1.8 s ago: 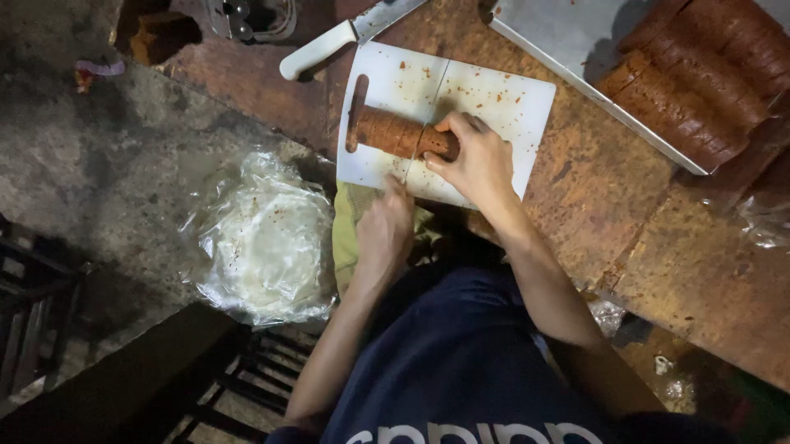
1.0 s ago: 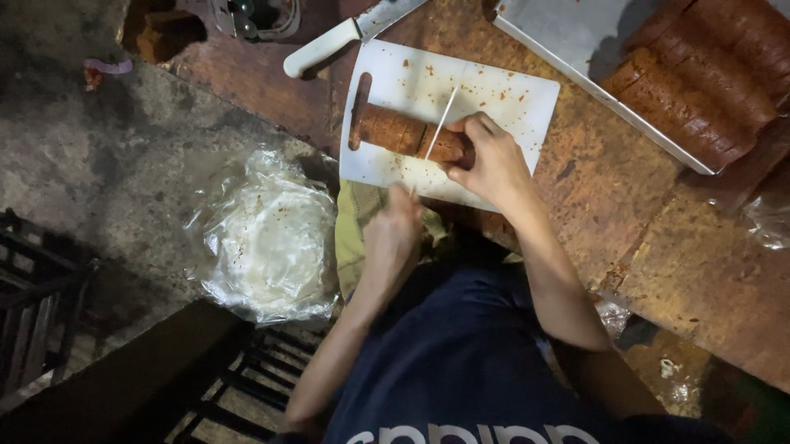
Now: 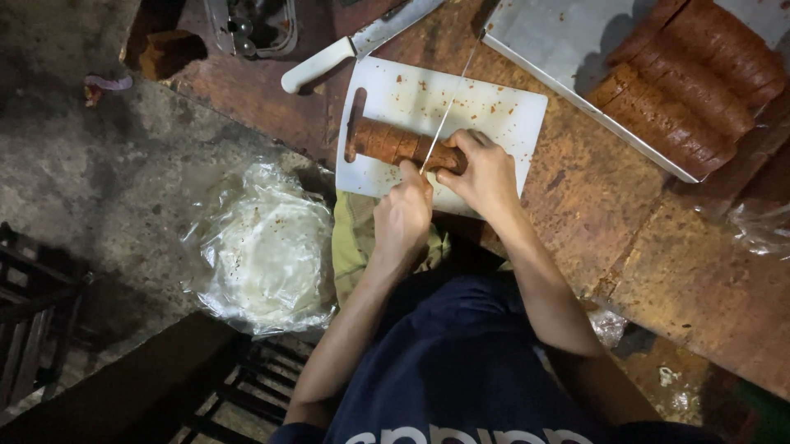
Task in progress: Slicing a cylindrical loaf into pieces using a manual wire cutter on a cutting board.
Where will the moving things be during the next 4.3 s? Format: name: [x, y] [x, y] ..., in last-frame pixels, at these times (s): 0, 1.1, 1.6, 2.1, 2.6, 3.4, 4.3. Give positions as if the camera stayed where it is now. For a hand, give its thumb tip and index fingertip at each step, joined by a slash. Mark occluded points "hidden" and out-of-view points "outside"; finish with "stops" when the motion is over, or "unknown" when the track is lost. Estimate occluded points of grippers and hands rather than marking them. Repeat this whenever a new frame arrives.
long thin-bladed slicing knife: [438, 132] [415, 181] [414, 187] [438, 136] [436, 138] [420, 171] [431, 149]
left hand: [429, 184]/[417, 184] [400, 238]/[386, 229] [394, 251]/[384, 231] [424, 185]/[416, 184] [423, 190]/[411, 188] [405, 231]/[393, 224] [413, 202]/[398, 195]

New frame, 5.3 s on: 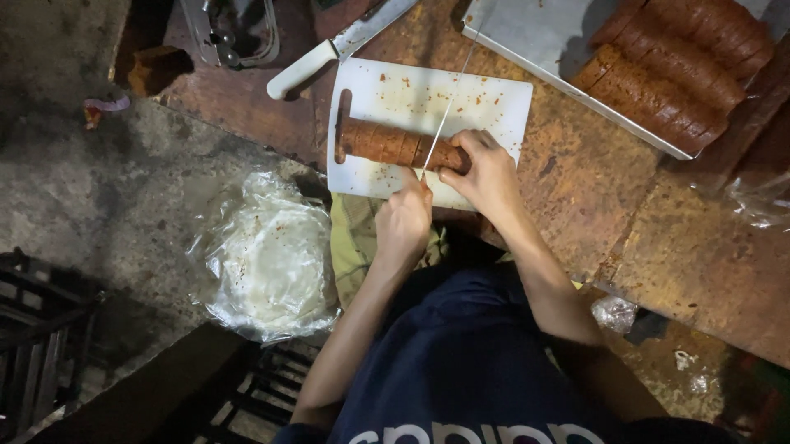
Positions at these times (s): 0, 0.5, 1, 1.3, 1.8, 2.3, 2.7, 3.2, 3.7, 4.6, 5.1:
long thin-bladed slicing knife: [438, 133] [426, 157] [411, 198] [416, 187] [437, 137] [434, 143] [425, 160] [413, 197] [436, 138] [417, 185] [420, 180]
left hand: [429, 186]/[418, 192] [410, 224]/[398, 213] [396, 259]/[381, 249] [396, 252]/[384, 238] [430, 182]/[420, 185] [426, 190]/[416, 191] [424, 244]/[399, 216] [393, 261]/[385, 248] [428, 181]/[419, 182] [403, 248]/[387, 234] [407, 238]/[395, 233]

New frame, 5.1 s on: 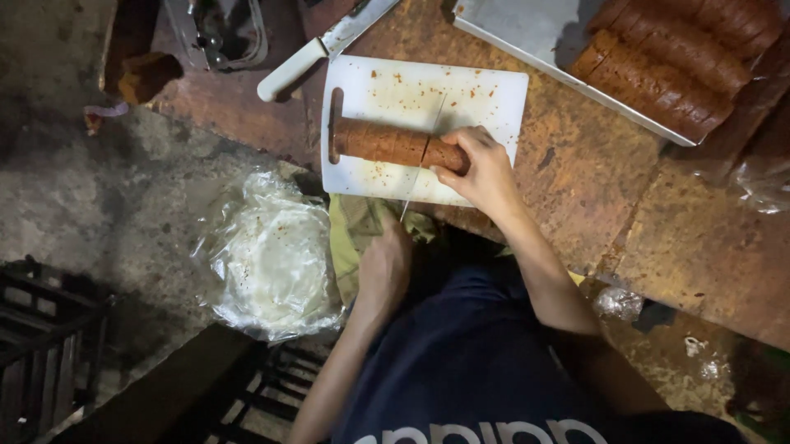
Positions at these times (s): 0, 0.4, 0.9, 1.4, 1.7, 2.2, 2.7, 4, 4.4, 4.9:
long thin-bladed slicing knife: [416, 176] [433, 137] [445, 135] [449, 133] [445, 139] [433, 162] [413, 213] [439, 146] [433, 160] [418, 201]
left hand: [404, 236]/[392, 231] [425, 187]/[414, 195] [434, 187]/[423, 192] [440, 184]/[429, 183] [435, 193]/[423, 192] [422, 224]/[406, 225] [397, 273]/[382, 260] [431, 193]/[421, 195] [418, 219]/[403, 215] [405, 262]/[383, 241]
right hand: [438, 171]/[446, 143] [442, 188]/[444, 144] [440, 193]/[456, 138] [445, 176]/[455, 151] stops

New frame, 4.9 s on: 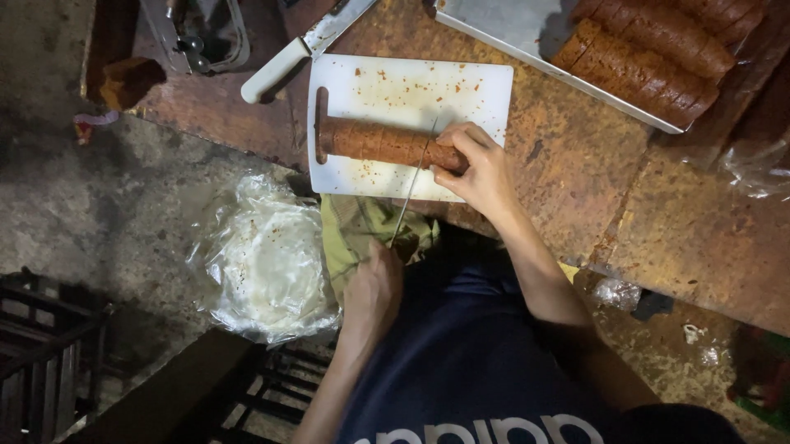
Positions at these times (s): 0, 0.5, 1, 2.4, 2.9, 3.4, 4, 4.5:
long thin-bladed slicing knife: [407, 199] [416, 174] [432, 135] [404, 205] [409, 192] [427, 150] [429, 142] [408, 196]
left hand: [397, 261]/[374, 240] [407, 244]/[395, 241] [420, 187]/[410, 182] [394, 267]/[372, 251] [395, 251]/[384, 246] [413, 209]/[401, 204] [418, 197]/[409, 192] [396, 254]/[383, 251]

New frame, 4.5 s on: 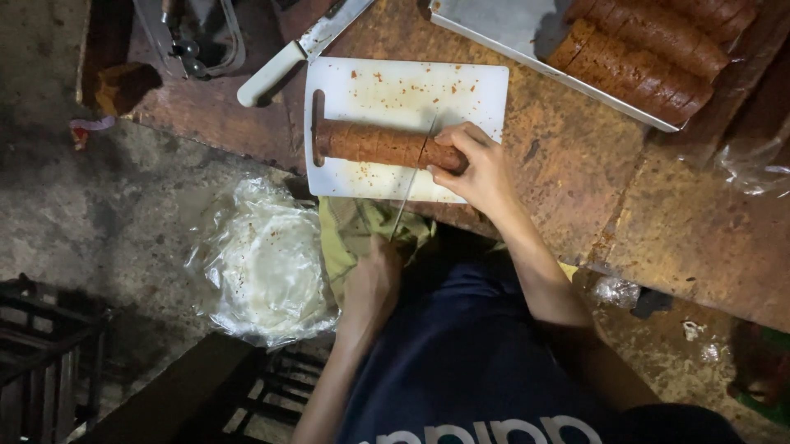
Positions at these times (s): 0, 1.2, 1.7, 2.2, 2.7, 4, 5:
long thin-bladed slicing knife: [406, 197] [424, 143] [404, 206] [409, 187] [437, 137] [437, 147] [418, 198]
left hand: [395, 255]/[382, 252] [413, 199]/[400, 189] [388, 266]/[379, 260] [394, 245]/[380, 228] [428, 191]/[417, 196] [427, 195]/[418, 197] [408, 255]/[396, 262]
right hand: [430, 168]/[438, 147] [432, 168]/[438, 148] [429, 170]/[436, 150] [430, 170]/[436, 149] [440, 188]/[452, 137] [445, 173]/[451, 152] [445, 170]/[450, 155]

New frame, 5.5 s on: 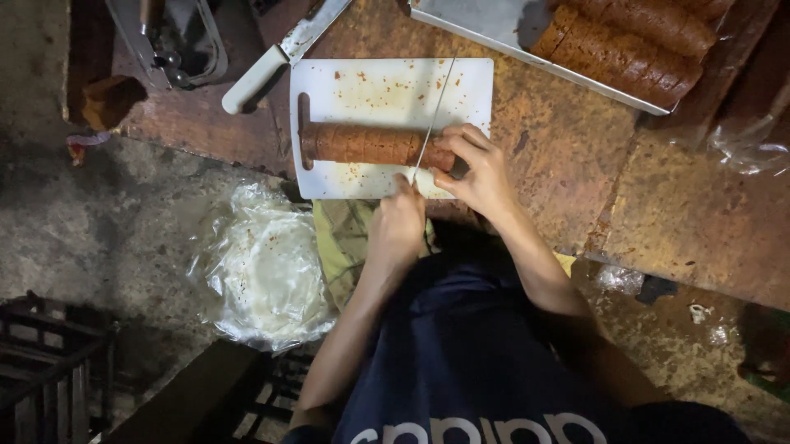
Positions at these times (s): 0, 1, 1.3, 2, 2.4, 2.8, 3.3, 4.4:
long thin-bladed slicing knife: [426, 142] [422, 152] [411, 182] [417, 164] [426, 141] [430, 135] [425, 143] [415, 177]
left hand: [418, 193]/[402, 179] [411, 212]/[400, 210] [405, 244]/[389, 246] [406, 225]/[393, 230] [421, 194]/[408, 188] [420, 190]/[410, 182] [415, 194]/[406, 189] [410, 247]/[386, 223]

